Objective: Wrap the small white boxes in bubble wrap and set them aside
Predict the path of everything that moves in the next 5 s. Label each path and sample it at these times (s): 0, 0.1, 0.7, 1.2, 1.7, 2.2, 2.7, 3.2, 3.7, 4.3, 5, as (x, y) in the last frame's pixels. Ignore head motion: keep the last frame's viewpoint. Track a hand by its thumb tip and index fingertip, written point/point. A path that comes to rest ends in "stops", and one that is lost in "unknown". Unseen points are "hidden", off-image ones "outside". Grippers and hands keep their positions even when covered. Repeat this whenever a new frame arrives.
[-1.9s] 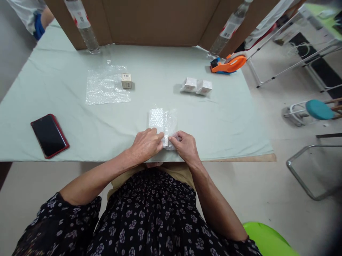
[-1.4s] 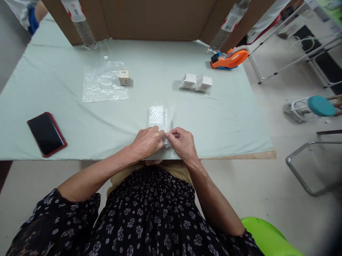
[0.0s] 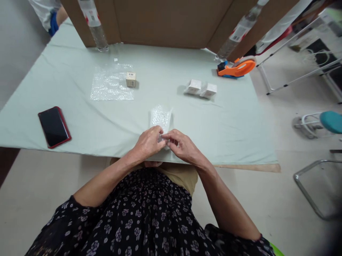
small white box in bubble wrap: (162, 129) (163, 129) (163, 130) (162, 131) (163, 130) (163, 129) (164, 135) (162, 138) (162, 141) (160, 143) (161, 124)
left hand: (165, 140)/(163, 135) (164, 140)/(163, 136) (165, 141)/(163, 135) (165, 140)/(164, 138) (165, 141)/(165, 138) (165, 140)/(164, 139) (163, 140)/(163, 139) (162, 138)/(160, 135) (160, 140)/(162, 134) (156, 144)/(162, 134) (163, 128)/(161, 115)
right hand: (170, 143)/(160, 139) (170, 142)/(161, 137) (168, 126)/(164, 131) (164, 127)/(158, 127) (161, 117)/(164, 113) (159, 114)/(163, 115) (162, 127)/(167, 128) (165, 134)/(164, 134) (163, 144)/(160, 144) (163, 147)/(159, 143) (170, 118)/(170, 115)

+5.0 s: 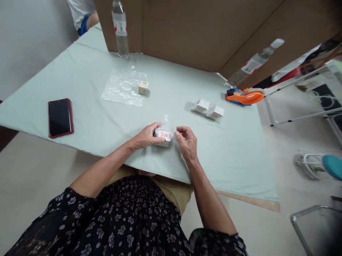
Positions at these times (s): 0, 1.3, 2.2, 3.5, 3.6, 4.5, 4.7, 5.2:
small white box in bubble wrap: (164, 135) (161, 137) (158, 139) (158, 137) (158, 137) (159, 140) (163, 139) (213, 135)
left hand: (165, 139)/(165, 125) (164, 134)/(164, 124) (160, 138)/(159, 127) (159, 134)/(158, 121) (159, 134)/(157, 120) (159, 134)/(158, 122) (162, 134)/(160, 123) (186, 140)/(184, 126)
right hand: (174, 131)/(175, 128) (163, 140)/(170, 128) (160, 140)/(166, 129) (160, 129)/(159, 132) (160, 129)/(159, 133) (161, 148)/(165, 129) (158, 147)/(162, 132) (207, 140)/(213, 130)

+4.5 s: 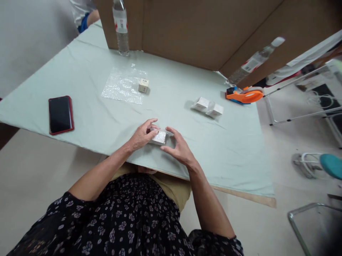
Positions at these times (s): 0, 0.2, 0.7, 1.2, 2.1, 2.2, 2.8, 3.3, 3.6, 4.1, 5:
small white box in bubble wrap: (159, 137) (163, 137) (213, 133) (219, 126) stops
small cream box with printed label: (144, 86) (144, 86) (144, 86) (144, 86) (147, 84) (157, 86) (163, 137) (161, 137) (161, 136) (162, 136) (160, 137)
clear bubble wrap sheet: (125, 85) (125, 85) (125, 85) (125, 85) (128, 85) (130, 90) (155, 136) (157, 140) (158, 139) stops
left hand: (159, 131)/(158, 120) (162, 132)/(161, 121) (186, 138)/(185, 124) (171, 142)/(175, 136) (131, 100)/(133, 103) (135, 106)/(137, 108) (162, 161)/(159, 163) (146, 155)/(146, 156) (151, 145)/(153, 146) (155, 137)/(156, 139) (147, 148)/(148, 149)
right hand: (161, 145)/(166, 127) (159, 145)/(162, 130) (206, 138)/(213, 128) (218, 134)/(228, 121) (146, 89)/(147, 81) (155, 92)/(157, 83) (163, 142)/(163, 131) (159, 142)/(161, 131) (159, 142)/(161, 130) (164, 141)/(164, 128) (170, 138)/(158, 129)

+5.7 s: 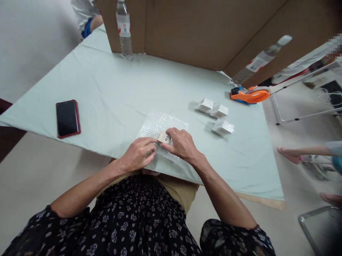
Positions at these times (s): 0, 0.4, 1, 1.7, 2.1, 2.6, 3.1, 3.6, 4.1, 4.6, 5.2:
small cream box with printed label: (164, 139) (164, 137) (167, 136) (165, 144) (163, 143) (157, 142) (155, 141) (156, 142) (157, 143) (161, 145) (165, 147)
clear bubble wrap sheet: (163, 139) (163, 139) (167, 131) (166, 137) (166, 137) (164, 136) (161, 135) (162, 134) (167, 136) (169, 135) (171, 138)
left hand: (153, 151)/(155, 153) (154, 150)/(155, 152) (162, 132)/(163, 134) (161, 139)/(160, 142) (159, 139)/(160, 139) (151, 135)/(152, 131) (141, 134)/(138, 129) (146, 137)/(139, 137) (157, 139)/(156, 138) (160, 141)/(162, 142) (160, 145)/(166, 144)
right hand: (162, 142)/(166, 137) (162, 141)/(166, 135) (170, 138)/(172, 139) (175, 142)/(174, 141) (163, 148)/(162, 144) (164, 149)/(159, 141) (163, 147)/(159, 140) (163, 147)/(159, 142) (162, 145)/(160, 142) (166, 148)/(162, 149) (172, 149)/(167, 148)

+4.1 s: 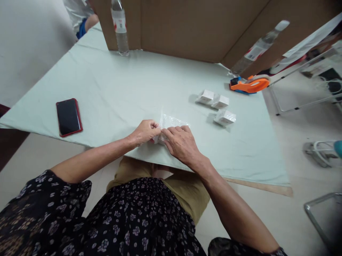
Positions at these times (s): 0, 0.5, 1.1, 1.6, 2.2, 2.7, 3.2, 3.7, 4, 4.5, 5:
small cream box with printed label: (160, 137) (164, 138) (168, 139) (170, 141) (171, 141) (169, 142) (165, 141) (166, 141) (167, 141) stops
clear bubble wrap sheet: (169, 129) (172, 128) (173, 131) (174, 134) (171, 132) (168, 131) (166, 132) (167, 131) (167, 132) stops
left hand: (160, 132)/(159, 131) (163, 134)/(165, 134) (163, 138)/(169, 137) (164, 140)/(170, 137) (165, 141)/(165, 140) (165, 141)/(167, 141) (164, 141)/(171, 131) (168, 138)/(165, 137) (167, 139)/(170, 132) (167, 139)/(171, 134) (167, 138)/(172, 131)
right hand: (165, 138)/(163, 135) (170, 140)/(166, 142) (176, 141)/(171, 140) (183, 143)/(187, 141) (177, 138)/(180, 143) (173, 133)/(174, 138) (169, 143)/(167, 138) (171, 144)/(167, 141) (174, 139)/(168, 138) (169, 123)/(175, 125) (168, 122)/(174, 124)

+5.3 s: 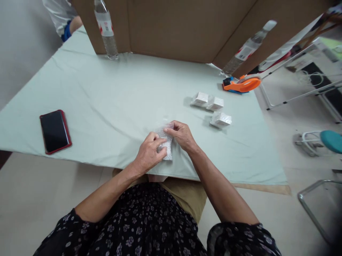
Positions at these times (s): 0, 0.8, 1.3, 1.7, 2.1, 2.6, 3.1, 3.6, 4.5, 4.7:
small cream box with printed label: (165, 147) (164, 151) (164, 148) (163, 146) (164, 146) (162, 144) (160, 143) (163, 141) stops
clear bubble wrap sheet: (165, 142) (164, 150) (164, 147) (163, 145) (164, 144) (162, 143) (160, 142) (163, 141) stops
left hand: (164, 147)/(168, 141) (159, 148)/(162, 141) (160, 149)/(164, 140) (163, 147)/(163, 139) (164, 146)/(163, 140) (166, 141)/(165, 140) (158, 151)/(161, 133) (162, 142)/(161, 140) (163, 138)/(162, 136) (161, 136)/(159, 129)
right hand: (164, 129)/(167, 130) (169, 148)/(166, 148) (166, 153)/(165, 144) (167, 144)/(165, 140) (167, 138)/(166, 137) (165, 137)/(160, 138) (164, 137)/(158, 137) (164, 131)/(161, 134) (164, 133)/(161, 135) (171, 132)/(168, 129)

